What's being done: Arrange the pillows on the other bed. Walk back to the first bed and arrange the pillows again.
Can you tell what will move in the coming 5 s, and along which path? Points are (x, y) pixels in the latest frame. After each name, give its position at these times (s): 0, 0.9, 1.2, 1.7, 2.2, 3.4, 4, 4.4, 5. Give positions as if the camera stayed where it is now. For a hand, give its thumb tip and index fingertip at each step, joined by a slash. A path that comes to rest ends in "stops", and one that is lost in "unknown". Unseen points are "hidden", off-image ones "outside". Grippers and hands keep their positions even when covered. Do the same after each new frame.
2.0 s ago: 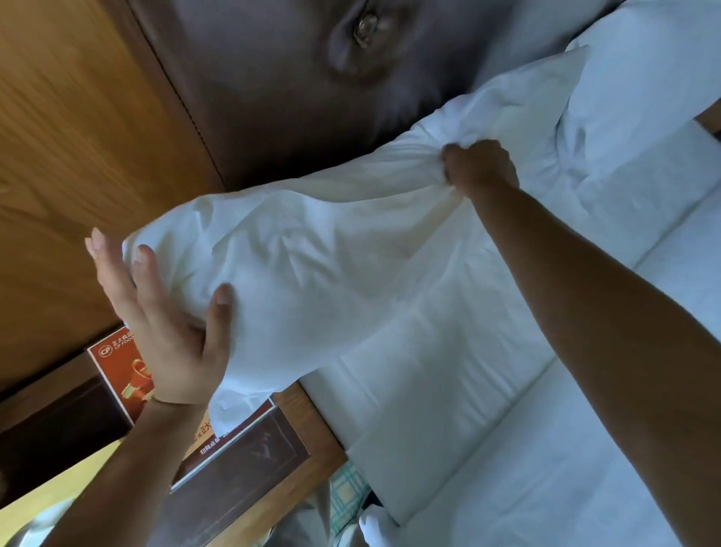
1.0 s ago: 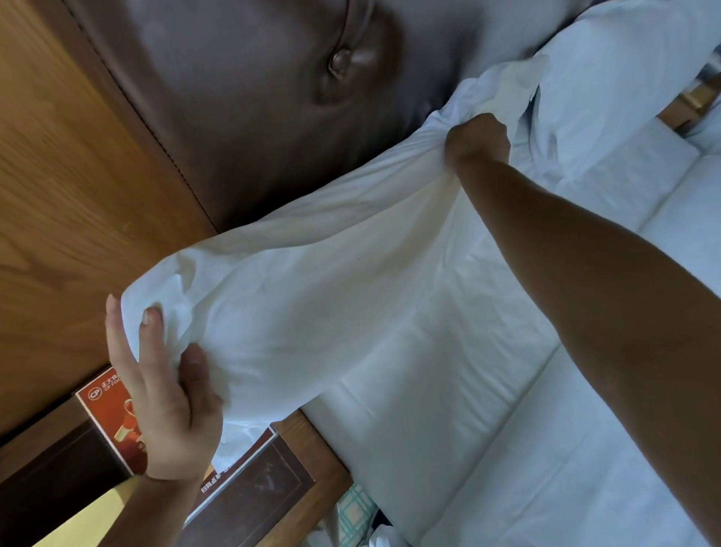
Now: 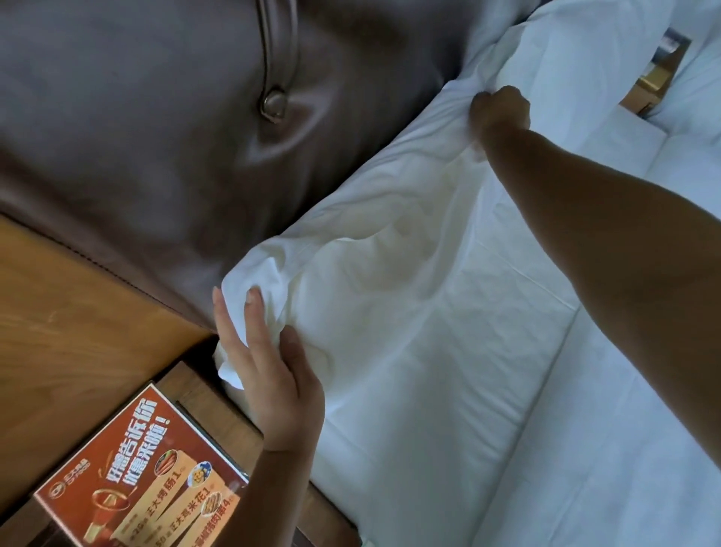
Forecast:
white pillow: (377, 242) (389, 293) (389, 293) (389, 293) (389, 293) hidden hidden hidden hidden
right hand: (486, 94)/(491, 102) outside unknown

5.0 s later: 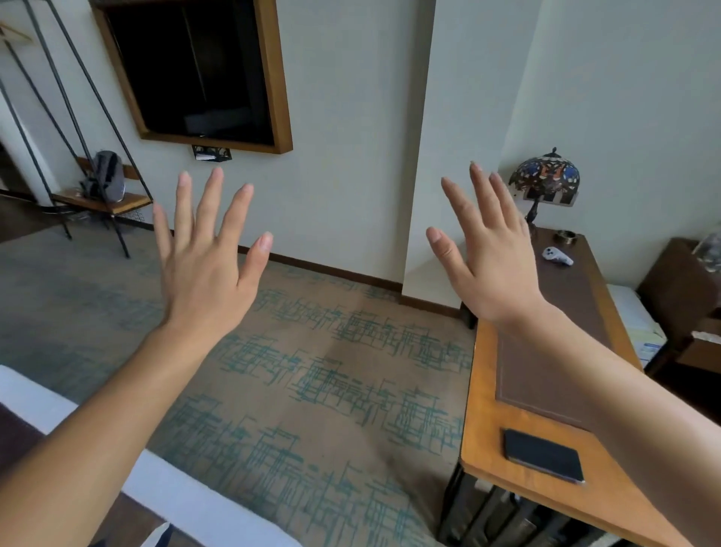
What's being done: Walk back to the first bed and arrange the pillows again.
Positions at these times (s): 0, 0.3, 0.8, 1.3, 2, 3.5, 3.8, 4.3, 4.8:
left hand: (259, 230)/(237, 183) (249, 179)/(230, 147) (200, 162)/(177, 133) (145, 136)/(114, 108) outside outside outside outside outside
right hand: (437, 227)/(452, 179) (379, 175)/(387, 141) (294, 134)/(295, 108) (231, 121)/(224, 100) (83, 100)/(77, 80) outside outside outside outside

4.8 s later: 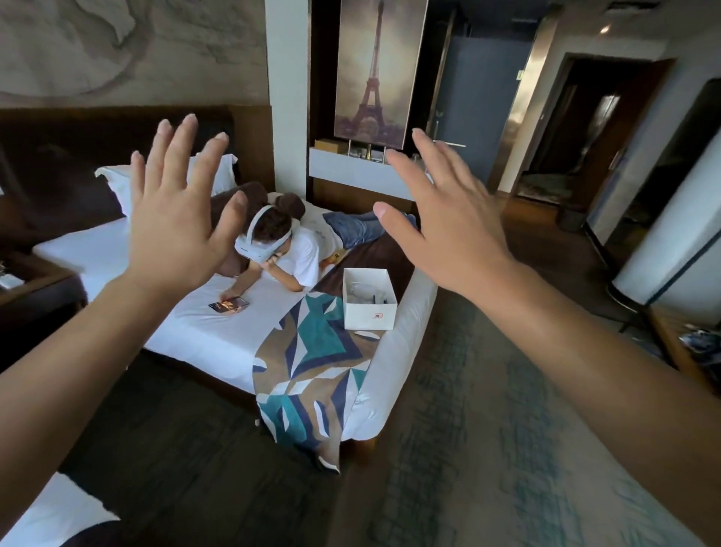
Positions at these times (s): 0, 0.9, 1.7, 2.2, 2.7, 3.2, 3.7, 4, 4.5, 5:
left hand: (233, 190)/(213, 138) (147, 161)/(114, 119) outside outside outside outside outside outside outside outside
right hand: (381, 200)/(394, 149) (248, 154)/(239, 121) (79, 123)/(70, 95) (36, 102)/(25, 78) outside outside outside outside outside outside

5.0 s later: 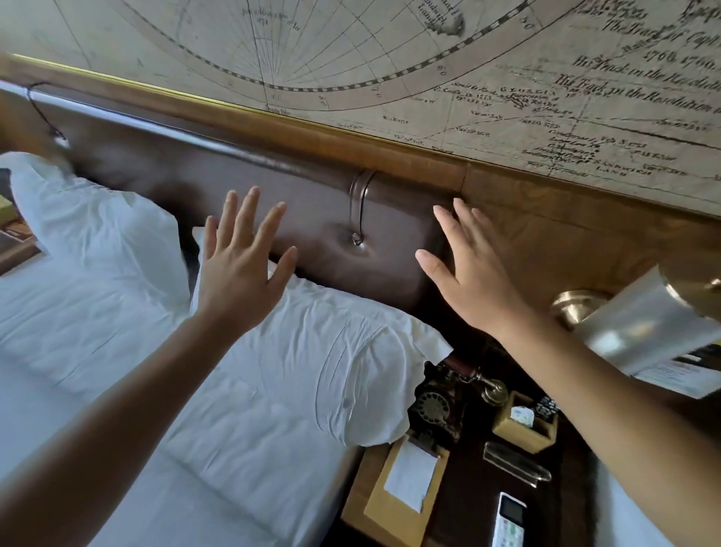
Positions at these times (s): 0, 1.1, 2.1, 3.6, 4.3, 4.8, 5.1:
white pillow: (310, 350) (294, 336) (280, 349) (285, 339) (296, 329) (280, 320) (261, 307)
left hand: (290, 249)/(278, 205) (333, 302)/(331, 291) (295, 303)/(283, 312) (328, 304)/(319, 319) (328, 289)/(323, 302) (318, 268)/(310, 281) (296, 258)/(288, 270)
right hand: (423, 250)/(439, 207) (369, 344)/(396, 322) (359, 366)/(382, 352) (388, 358)/(404, 337) (396, 337)/(408, 317) (369, 336)/(382, 319) (340, 321)/(356, 308)

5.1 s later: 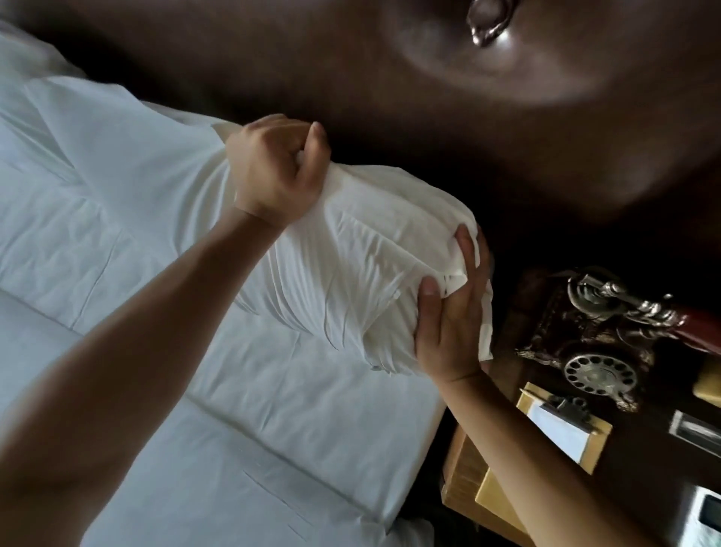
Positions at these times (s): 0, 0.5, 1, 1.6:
white pillow: (270, 226) (267, 207) (280, 209) (279, 224)
left hand: (308, 124)/(293, 163) (306, 121)/(294, 151) (246, 138)/(244, 148) (206, 135)/(211, 124)
right hand: (434, 270)/(465, 230) (425, 242)/(451, 204) (480, 231)/(496, 169) (482, 210)/(541, 227)

